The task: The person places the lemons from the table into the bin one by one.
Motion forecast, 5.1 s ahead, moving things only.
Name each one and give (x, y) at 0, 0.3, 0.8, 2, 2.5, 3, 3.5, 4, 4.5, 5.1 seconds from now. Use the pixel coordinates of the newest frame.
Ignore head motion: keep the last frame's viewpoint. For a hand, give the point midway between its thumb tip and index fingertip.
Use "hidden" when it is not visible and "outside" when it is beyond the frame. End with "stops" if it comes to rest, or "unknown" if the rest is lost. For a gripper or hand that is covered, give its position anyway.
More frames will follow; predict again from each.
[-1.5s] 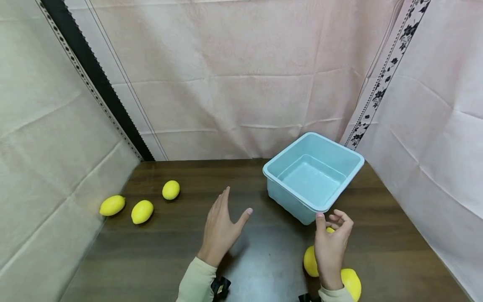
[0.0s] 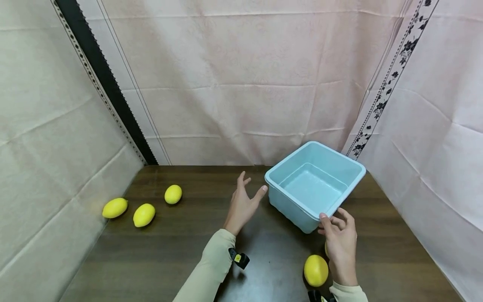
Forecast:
light blue plastic bin: (315, 185) (314, 185) (312, 187) (300, 193) (295, 193) (292, 195) (287, 197) (283, 198) (280, 200) (276, 201)
left hand: (253, 178) (259, 171) (266, 170) (253, 182) (249, 188) (244, 190) (238, 190) (233, 190) (230, 191) (226, 190)
right hand: (330, 211) (329, 211) (326, 211) (304, 219) (297, 220) (311, 219) (333, 207) (336, 196) (332, 187) (321, 185)

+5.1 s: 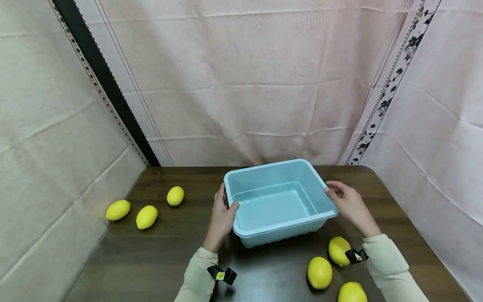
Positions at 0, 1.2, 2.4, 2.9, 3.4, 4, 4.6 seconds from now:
light blue plastic bin: (278, 202) (264, 211) (250, 225) stops
left hand: (227, 191) (211, 192) (197, 204) (196, 205) (196, 206) (197, 205) (186, 195)
right hand: (324, 186) (309, 202) (299, 219) stops

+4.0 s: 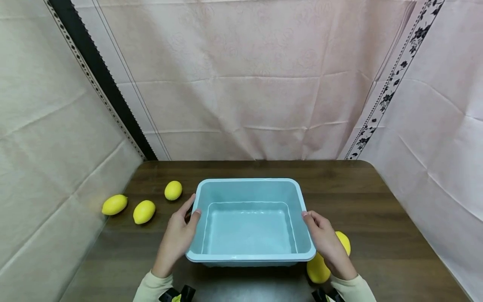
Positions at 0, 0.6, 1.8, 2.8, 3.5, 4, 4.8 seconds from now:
left hand: (196, 201) (184, 191) (182, 190) (178, 189) (179, 191) (181, 196) (183, 189)

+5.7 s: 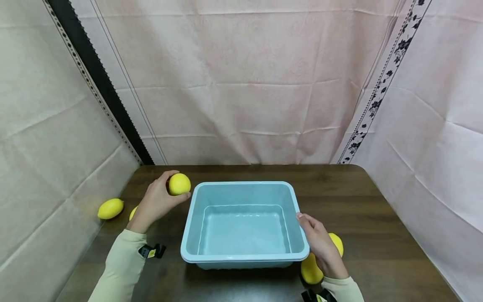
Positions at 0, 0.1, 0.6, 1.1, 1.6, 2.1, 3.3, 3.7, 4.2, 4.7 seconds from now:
yellow lemon: (180, 185) (180, 184) (189, 181) (205, 193) (208, 193) (213, 195) (215, 243) stops
left hand: (181, 182) (183, 182) (192, 179) (207, 192) (209, 194) (211, 197) (208, 195) (205, 195) (193, 197) (187, 204)

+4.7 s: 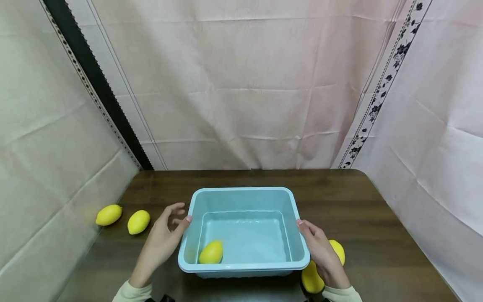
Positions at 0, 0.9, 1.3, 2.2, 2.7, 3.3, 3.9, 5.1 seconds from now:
right hand: (292, 223) (293, 224) (296, 225) (296, 224) (305, 224) (316, 232) (321, 241) (321, 258)

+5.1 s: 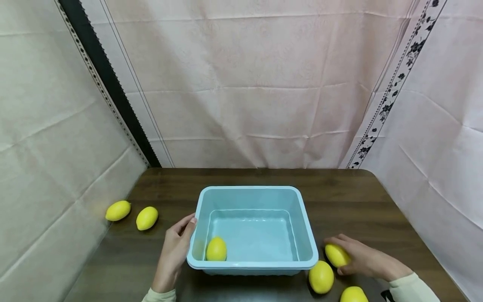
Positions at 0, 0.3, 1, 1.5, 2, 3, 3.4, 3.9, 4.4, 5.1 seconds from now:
yellow lemon: (338, 256) (337, 257) (336, 244) (333, 236) (330, 224) (304, 218) (296, 220) (288, 220) (274, 243) (274, 243)
right hand: (328, 259) (328, 259) (324, 243) (322, 234) (319, 222) (295, 218) (287, 221) (279, 221) (280, 217) (291, 217)

